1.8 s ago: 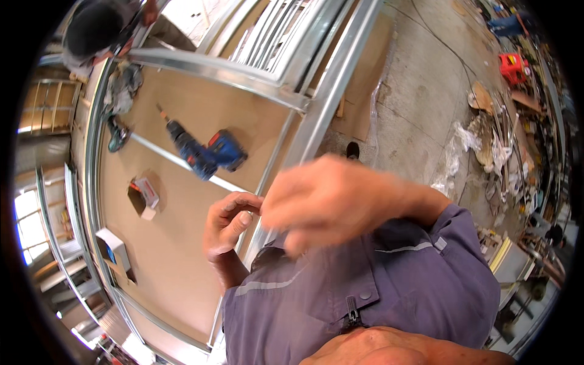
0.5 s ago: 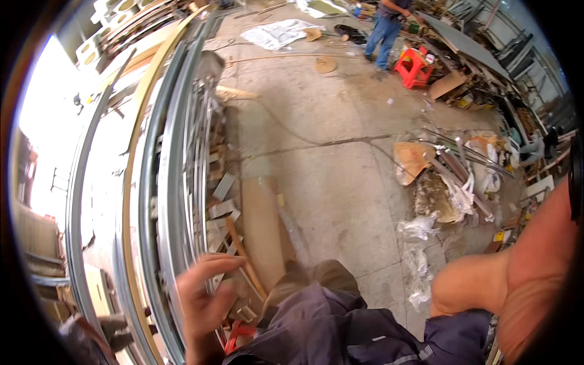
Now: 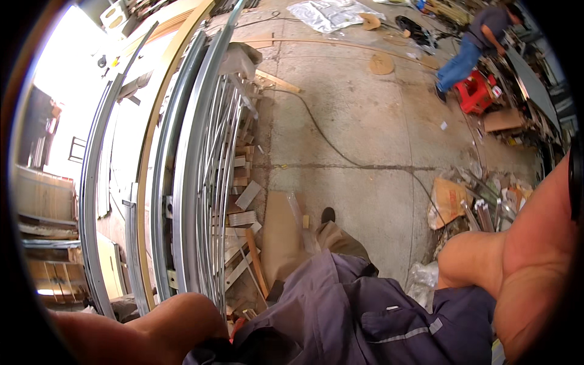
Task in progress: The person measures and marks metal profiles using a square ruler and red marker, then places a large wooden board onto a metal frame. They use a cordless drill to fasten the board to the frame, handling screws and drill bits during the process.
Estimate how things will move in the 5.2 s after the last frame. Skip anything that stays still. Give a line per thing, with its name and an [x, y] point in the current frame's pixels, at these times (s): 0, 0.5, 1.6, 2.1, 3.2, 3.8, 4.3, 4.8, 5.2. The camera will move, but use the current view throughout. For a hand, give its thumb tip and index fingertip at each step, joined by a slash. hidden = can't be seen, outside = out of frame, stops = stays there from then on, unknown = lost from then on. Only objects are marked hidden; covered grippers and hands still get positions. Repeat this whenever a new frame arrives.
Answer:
long tan wooden board: [164, 71] [164, 71] [164, 71] [164, 71] [219, 7] outside outside outside outside
right hand: [492, 349]/[507, 327] outside outside outside outside outside unknown

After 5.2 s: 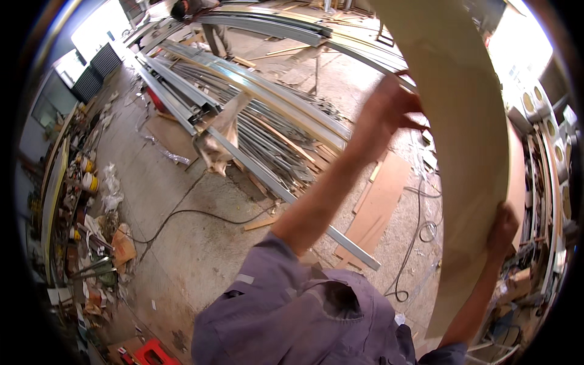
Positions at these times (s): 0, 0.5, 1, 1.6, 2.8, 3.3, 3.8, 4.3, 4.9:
long tan wooden board: [465, 128] [302, 123] [290, 179] [290, 184] [286, 186] [272, 172] [280, 180] [273, 175] [260, 166]
left hand: [399, 90]/[420, 85] [247, 73]/[251, 73] [222, 138]/[223, 140] [242, 156]/[240, 158] [233, 157]/[232, 157] [224, 150]/[225, 152] [324, 234]/[332, 239] [319, 229]/[326, 238] [271, 199]/[279, 201]
right hand: [503, 203]/[497, 212] [430, 255]/[431, 270] [430, 267]/[432, 276] [442, 276]/[445, 285] [427, 281]/[428, 289] [416, 267]/[419, 275] [419, 261]/[424, 271] [419, 257]/[424, 267] [416, 268]/[422, 280]

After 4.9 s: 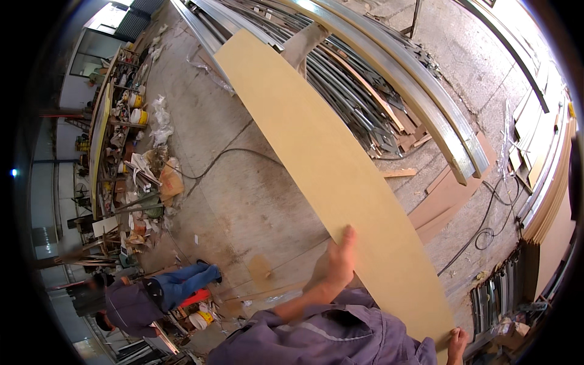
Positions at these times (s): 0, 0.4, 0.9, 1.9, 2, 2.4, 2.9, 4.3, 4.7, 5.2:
long tan wooden board: [342, 178] [334, 171] [333, 175] [368, 202] [364, 200] [342, 182] [333, 170] [369, 213] [377, 223] [377, 221]
left hand: [347, 227]/[357, 222] [347, 215]/[354, 212] [342, 212]/[349, 206] [279, 124]/[284, 126] [279, 125]/[283, 127] [278, 126]/[286, 122] [272, 115]/[281, 115] [261, 106]/[268, 114] [258, 107]/[263, 117] [260, 111]/[266, 120]
right hand: [457, 326]/[454, 336] [461, 323]/[457, 330] [459, 323]/[456, 332] [464, 312]/[460, 321] [460, 315]/[456, 323] [457, 314]/[454, 323] [457, 309]/[454, 319] stops

